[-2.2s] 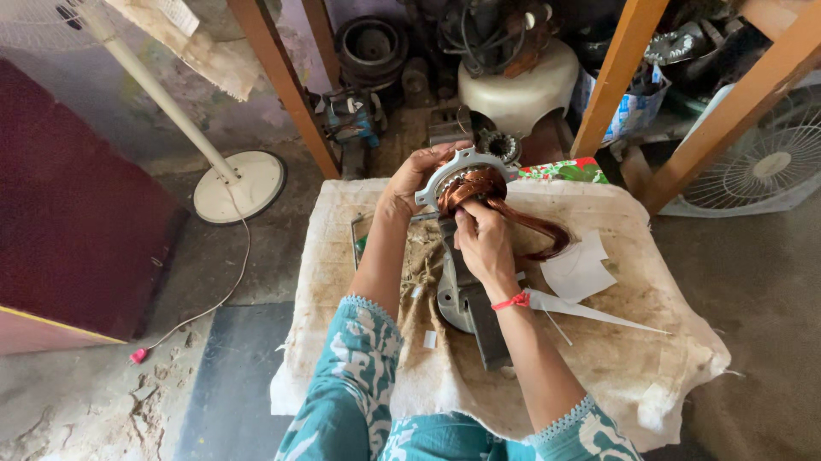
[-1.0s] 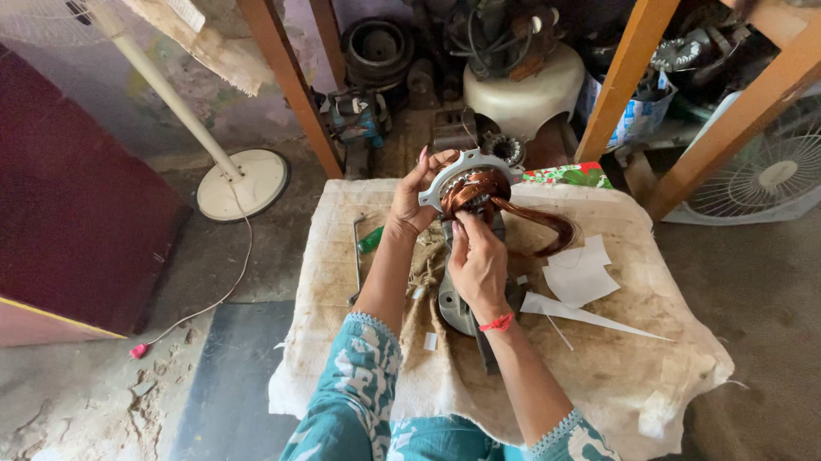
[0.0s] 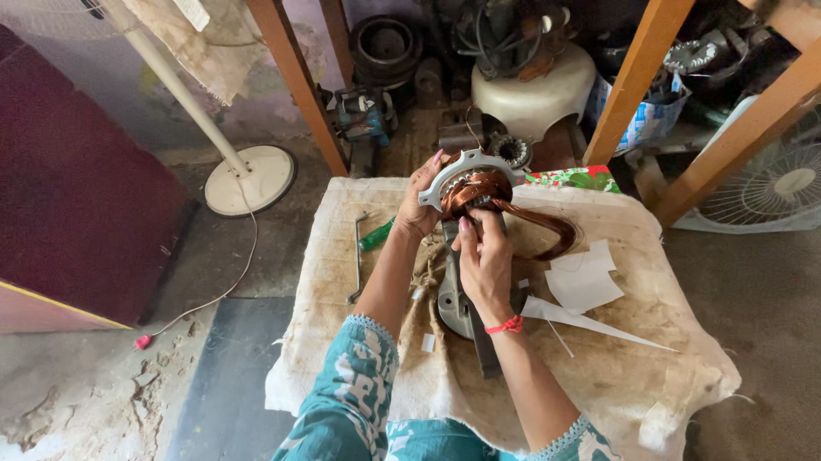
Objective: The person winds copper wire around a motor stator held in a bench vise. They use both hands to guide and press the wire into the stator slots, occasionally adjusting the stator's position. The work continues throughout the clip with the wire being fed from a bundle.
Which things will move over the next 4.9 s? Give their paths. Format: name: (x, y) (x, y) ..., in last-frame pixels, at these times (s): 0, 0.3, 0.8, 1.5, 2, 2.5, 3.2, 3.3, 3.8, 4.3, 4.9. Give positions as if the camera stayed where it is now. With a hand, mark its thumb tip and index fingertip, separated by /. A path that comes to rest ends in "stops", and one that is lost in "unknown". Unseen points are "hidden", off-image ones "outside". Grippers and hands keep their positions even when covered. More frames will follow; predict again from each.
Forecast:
right hand: (462, 221)/(466, 214) (460, 223)/(467, 215) (461, 223)/(459, 210) (459, 225)/(461, 217) (461, 224)/(462, 218) (458, 224)/(464, 213) (451, 227)/(454, 219) (453, 230)/(455, 222) (455, 240)/(467, 207) (451, 237)/(449, 202) (452, 241)/(456, 209)

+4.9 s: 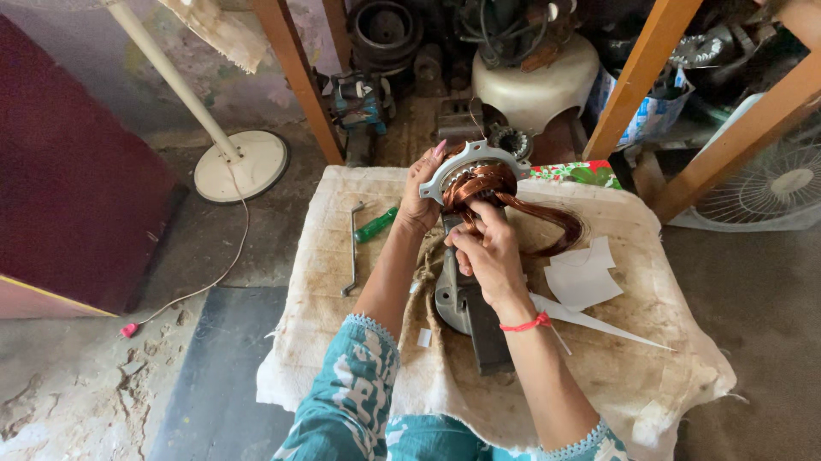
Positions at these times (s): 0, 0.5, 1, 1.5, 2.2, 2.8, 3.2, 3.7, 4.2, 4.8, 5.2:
right hand: (455, 233)/(460, 200) (454, 235)/(461, 207) (459, 228)/(461, 207) (452, 231)/(467, 197) (468, 221)/(485, 198) (456, 225)/(466, 209) (460, 223)/(467, 207) (457, 227)/(462, 205) (456, 219)/(460, 202) (456, 221)/(463, 204) (450, 226)/(460, 205)

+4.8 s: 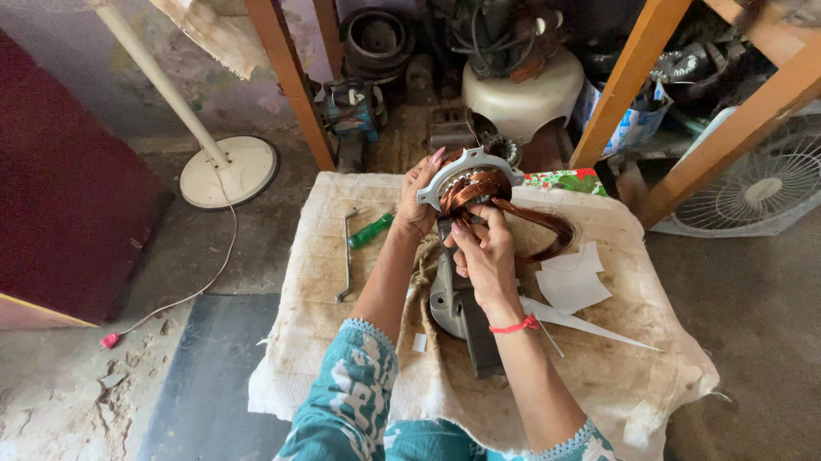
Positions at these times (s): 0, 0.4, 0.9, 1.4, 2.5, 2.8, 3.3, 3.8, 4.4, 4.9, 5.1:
right hand: (452, 226)/(459, 210) (447, 231)/(456, 210) (449, 232)/(453, 216) (442, 236)/(458, 207) (448, 236)/(455, 210) (450, 234)/(455, 211) (452, 234)/(460, 208) (461, 227)/(477, 201) (444, 223)/(457, 204) stops

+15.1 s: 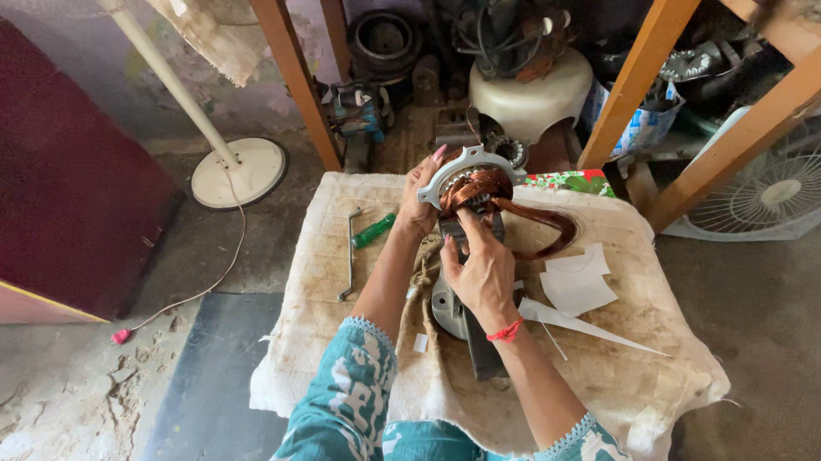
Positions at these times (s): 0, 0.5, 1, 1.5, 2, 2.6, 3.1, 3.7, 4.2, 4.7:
right hand: (449, 239)/(459, 209) (454, 238)/(459, 212) (452, 248)/(462, 208) (462, 247)/(473, 198) (466, 246)/(464, 207) (465, 241)/(457, 208) (464, 237)/(458, 206) (463, 239)/(466, 201) (458, 241)/(452, 207) (460, 243)/(458, 204)

